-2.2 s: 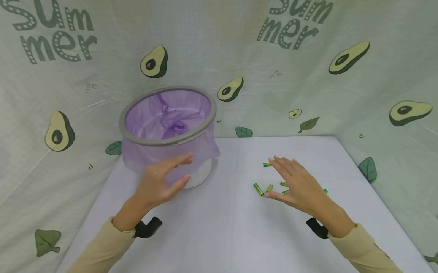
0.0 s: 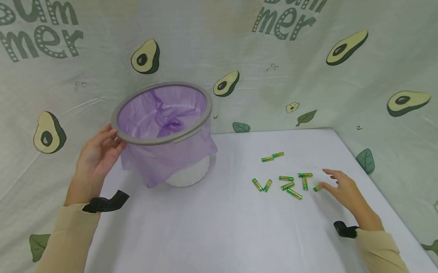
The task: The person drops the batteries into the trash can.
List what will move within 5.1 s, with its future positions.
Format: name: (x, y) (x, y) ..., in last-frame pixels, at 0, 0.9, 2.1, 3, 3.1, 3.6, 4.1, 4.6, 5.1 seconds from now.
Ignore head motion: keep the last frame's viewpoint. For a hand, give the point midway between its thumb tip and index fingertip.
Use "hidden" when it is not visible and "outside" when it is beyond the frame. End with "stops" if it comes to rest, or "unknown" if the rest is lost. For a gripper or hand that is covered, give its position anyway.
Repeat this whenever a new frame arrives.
green and gold battery: (318, 187) (318, 187) (317, 186) (317, 180) (317, 178) (306, 161) (285, 140) (261, 127) (230, 113)
right hand: (326, 179) (330, 184) (328, 190) (328, 185) (327, 182) (320, 164) (300, 144) (276, 127) (244, 112)

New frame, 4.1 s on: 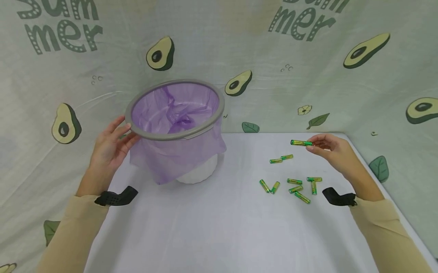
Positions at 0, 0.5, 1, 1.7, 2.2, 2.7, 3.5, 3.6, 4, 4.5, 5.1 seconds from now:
green and gold battery: (301, 143) (278, 128) (248, 112) (206, 105) hidden hidden hidden hidden hidden hidden hidden
right hand: (313, 147) (289, 129) (258, 112) (211, 101) (201, 101) (214, 101) (260, 125) (267, 129) (290, 140) (308, 153) (321, 167)

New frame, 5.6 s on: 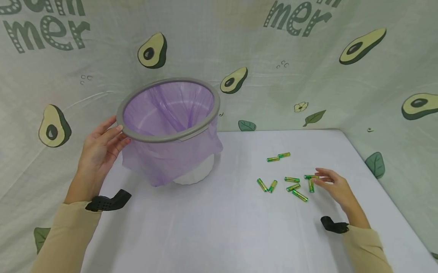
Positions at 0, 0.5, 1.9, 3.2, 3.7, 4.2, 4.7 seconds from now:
green and gold battery: (311, 186) (311, 186) (310, 185) (309, 154) (300, 137) (283, 123) (258, 116)
right hand: (319, 174) (318, 183) (318, 191) (317, 158) (308, 141) (290, 126) (264, 119)

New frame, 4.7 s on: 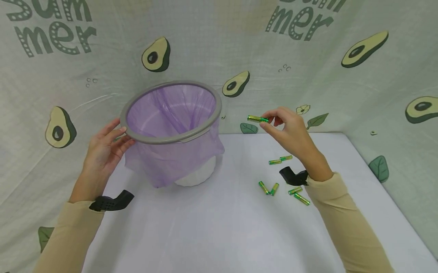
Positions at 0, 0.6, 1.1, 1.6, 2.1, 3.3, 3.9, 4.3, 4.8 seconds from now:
green and gold battery: (258, 119) (227, 115) (207, 118) (199, 122) hidden hidden hidden hidden hidden
right hand: (265, 122) (232, 117) (213, 120) (204, 123) (211, 125) (261, 139) (291, 156) (303, 170) (312, 184)

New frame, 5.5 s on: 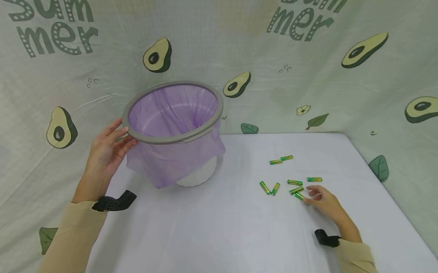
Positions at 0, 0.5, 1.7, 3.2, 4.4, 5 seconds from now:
green and gold battery: (302, 198) (302, 199) (303, 198) (288, 155) (229, 97) (217, 97)
right hand: (309, 196) (308, 201) (309, 203) (291, 155) (234, 92) (221, 92)

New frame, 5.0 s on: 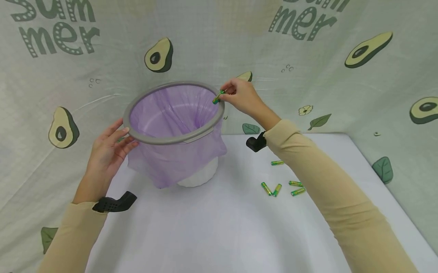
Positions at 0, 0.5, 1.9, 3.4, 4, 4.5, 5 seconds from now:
right hand: (222, 92) (225, 95) (279, 134) (323, 176) (324, 185) stops

